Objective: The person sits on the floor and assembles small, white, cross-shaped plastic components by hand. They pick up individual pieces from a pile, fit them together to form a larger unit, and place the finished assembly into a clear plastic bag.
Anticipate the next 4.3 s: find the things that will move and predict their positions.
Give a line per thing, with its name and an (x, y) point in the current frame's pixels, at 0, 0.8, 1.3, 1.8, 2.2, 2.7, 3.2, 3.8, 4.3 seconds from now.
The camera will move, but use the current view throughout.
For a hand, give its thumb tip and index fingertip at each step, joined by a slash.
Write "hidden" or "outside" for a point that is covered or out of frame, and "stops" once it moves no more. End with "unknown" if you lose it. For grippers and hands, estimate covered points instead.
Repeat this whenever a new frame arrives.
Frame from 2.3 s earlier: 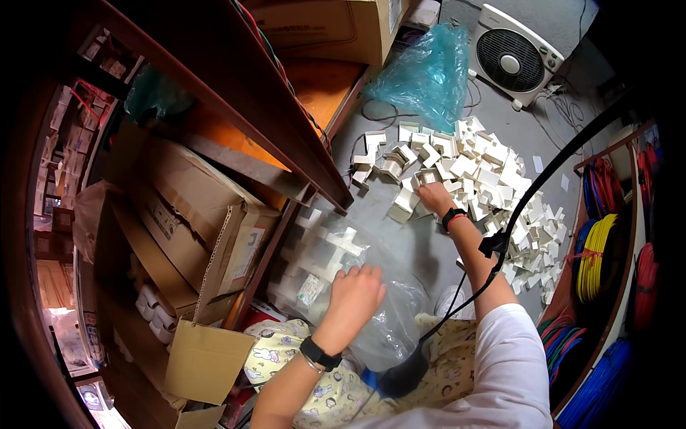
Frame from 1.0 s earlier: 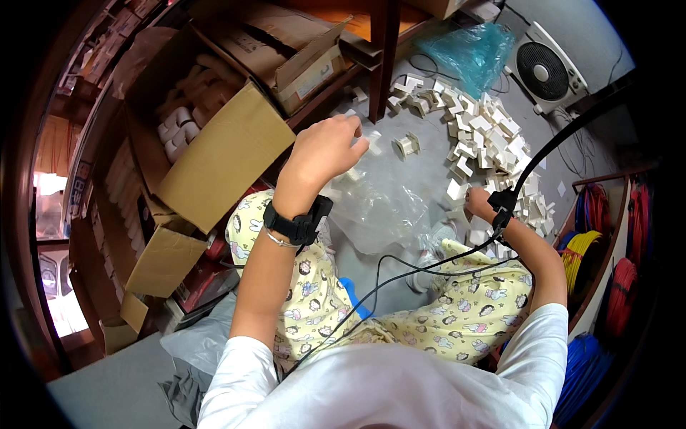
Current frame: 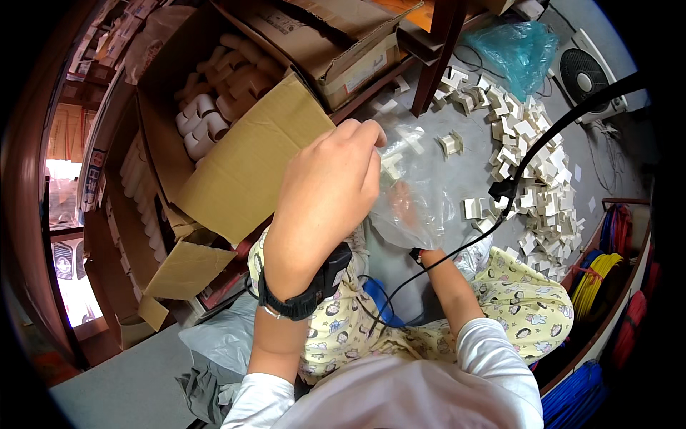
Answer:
clear plastic bag: (405, 182) (406, 183) (409, 184) (413, 182) (413, 182) (413, 181) (413, 183) (403, 202) (402, 198)
left hand: (369, 150)/(373, 143) (381, 155)/(375, 144) (381, 144)/(372, 137) (396, 143)/(385, 134) (394, 146)/(383, 135) (393, 148)/(383, 137) (392, 151)/(383, 139) (403, 160)/(390, 144) (433, 152)/(424, 148)
right hand: (392, 203)/(390, 186) (383, 201)/(382, 185) (374, 199)/(371, 183) (370, 207)/(367, 193) (372, 204)/(370, 191) (371, 192)/(368, 180) (369, 195)/(366, 184) (389, 210)/(385, 199) (396, 208)/(391, 199)

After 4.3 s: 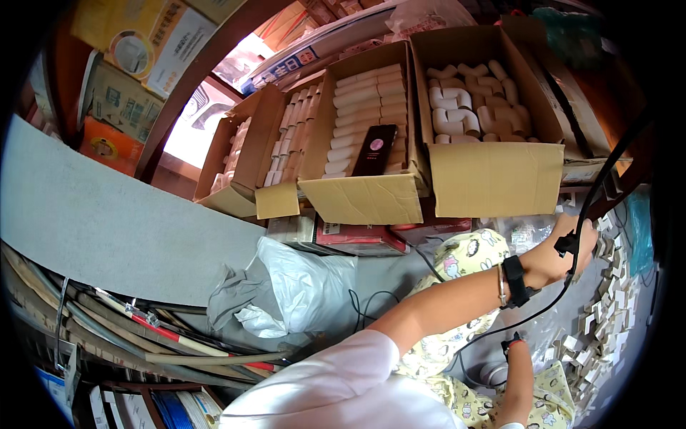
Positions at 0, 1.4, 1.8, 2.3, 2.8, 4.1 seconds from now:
clear plastic bag: (533, 279) (538, 254) stops
left hand: (583, 255)/(580, 249) (597, 316)/(593, 315) (605, 317)/(599, 313) (593, 310)/(589, 310) (578, 288)/(585, 275) (594, 284)/(593, 280)
right hand: (508, 288)/(509, 278) (557, 353)/(570, 351) (560, 345)/(566, 345) (561, 332)/(568, 333) (562, 334)/(570, 331) (573, 315)/(581, 318)

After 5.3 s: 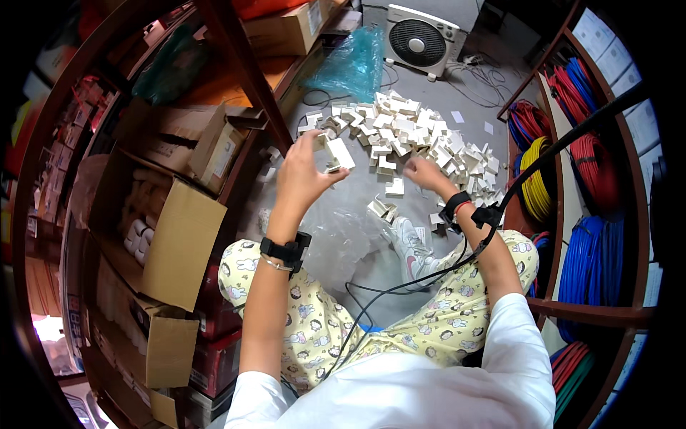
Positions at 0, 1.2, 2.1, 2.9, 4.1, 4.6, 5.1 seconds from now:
white plastic corner piece: (337, 153) (304, 132) (299, 137) (294, 134) (324, 147) stops
white plastic corner piece: hidden (363, 125) (329, 104) (331, 134) (351, 141) stops
left hand: (345, 171)/(320, 133) (283, 127)/(305, 128) (287, 128)/(302, 127) (292, 129)/(279, 128) (336, 143)/(328, 136) stops
right hand: (403, 174)/(404, 168) (385, 131)/(377, 129) (374, 119)/(349, 110) (399, 129)/(353, 124) (360, 152)/(360, 151) (362, 144)/(365, 148) (363, 147)/(366, 148)

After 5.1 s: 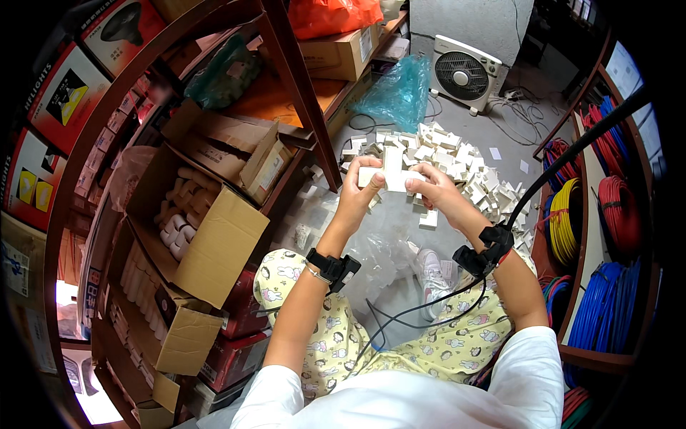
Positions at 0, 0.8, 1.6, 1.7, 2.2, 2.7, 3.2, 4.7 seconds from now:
white plastic corner piece: (372, 176) (383, 197) (348, 161) (321, 169) (345, 151) (333, 157) (333, 163) (349, 165)
white plastic corner piece: (398, 174) (401, 183) (367, 148) (339, 155) (363, 136) (349, 141) (351, 148) (364, 150)
white plastic corner piece: (409, 249) (409, 249) (409, 249) (409, 249) (409, 249) (409, 249) (396, 232) (303, 191)
left hand: (380, 174)/(377, 165) (378, 177)/(380, 167) (323, 156)/(338, 159) (311, 160)/(325, 162) (338, 144)/(346, 146) (327, 150)/(333, 152) (328, 157)/(334, 159) (344, 161)/(351, 164)
right hand: (407, 181)/(408, 181) (413, 186)/(403, 170) (423, 237)/(424, 241) (414, 241)/(415, 246) (424, 247)/(427, 253) (415, 223)/(419, 222) (406, 237)/(409, 240) (398, 176)/(375, 169)

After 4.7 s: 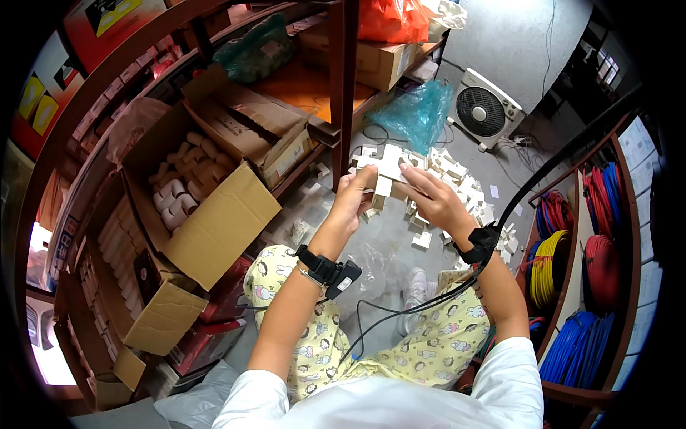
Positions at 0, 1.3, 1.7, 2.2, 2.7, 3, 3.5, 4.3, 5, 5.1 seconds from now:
white plastic corner piece: (373, 172) (387, 179) (386, 178) (405, 174) (390, 169) (380, 166) (363, 161) (334, 160) (342, 154) (338, 152)
white plastic corner piece: (391, 161) (405, 170) (405, 169) (430, 170) (414, 165) (404, 162) (386, 157) (357, 151) (364, 144) (360, 141)
white plastic corner piece: (401, 187) (423, 185) hidden hidden hidden hidden hidden (370, 83) (366, 60) (355, 64)
left hand: (371, 166)/(373, 172) (387, 175)/(372, 173) (387, 177)/(373, 170) (415, 188)/(401, 179) (421, 209)/(408, 193) (413, 224)/(399, 213) (378, 170)/(369, 168) (348, 162)/(341, 163) (353, 155)/(348, 155) (352, 153)/(348, 153)
right hand: (420, 193)/(403, 181) (413, 185)/(406, 173) (410, 182)/(400, 175) (439, 184)/(423, 170) (426, 207)/(413, 182) (420, 218)/(406, 182) (437, 164)/(430, 166) (378, 206)/(379, 200) (364, 199)/(365, 202) (366, 182)/(366, 184)

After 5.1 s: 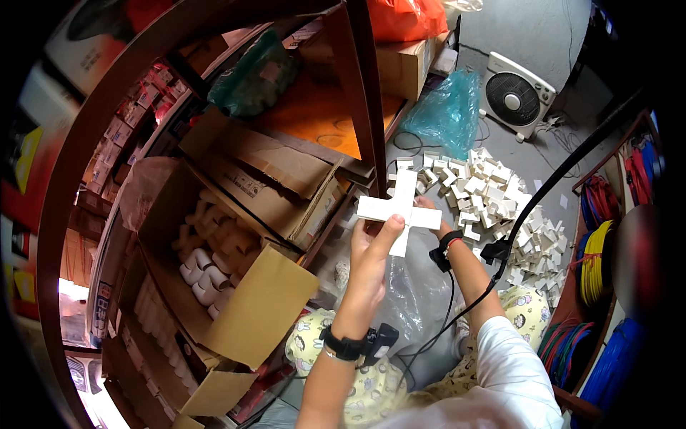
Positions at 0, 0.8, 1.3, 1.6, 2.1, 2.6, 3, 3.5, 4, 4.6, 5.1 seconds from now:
clear plastic bag: (391, 284) (391, 284) (391, 284) (391, 284) (391, 284) (391, 284) (391, 284) (391, 284) (391, 284) (377, 292) (365, 290)
white plastic corner piece: (379, 210) (421, 217) (428, 222) (436, 222) (430, 228) (420, 230) (424, 233) (427, 257) (459, 302) (429, 352) (411, 295)
white plastic corner piece: (404, 192) (453, 196) (455, 212) (463, 215) (456, 220) (434, 229) (450, 227) (454, 253) (466, 295) (432, 346) (414, 290)
white plastic corner piece: (426, 218) (464, 214) hidden hidden hidden hidden hidden hidden hidden hidden hidden
left hand: (398, 215)/(391, 205) (435, 226)/(415, 216) (438, 229)/(427, 219) (448, 234)/(436, 219) (446, 237)/(429, 212) (444, 237)/(416, 219) (443, 240)/(413, 227) (446, 267)/(411, 253) (418, 327)/(398, 303) (400, 329)/(398, 329) (398, 338)/(396, 334)
right hand: (408, 205)/(409, 206) (467, 218)/(469, 200) (468, 234)/(468, 226) (475, 236)/(471, 225) (463, 242)/(463, 224) (444, 268)/(446, 220) (447, 264)/(443, 243) (445, 288)/(436, 276) (469, 306)/(460, 290) (433, 356)/(428, 346) (409, 298)/(409, 288)

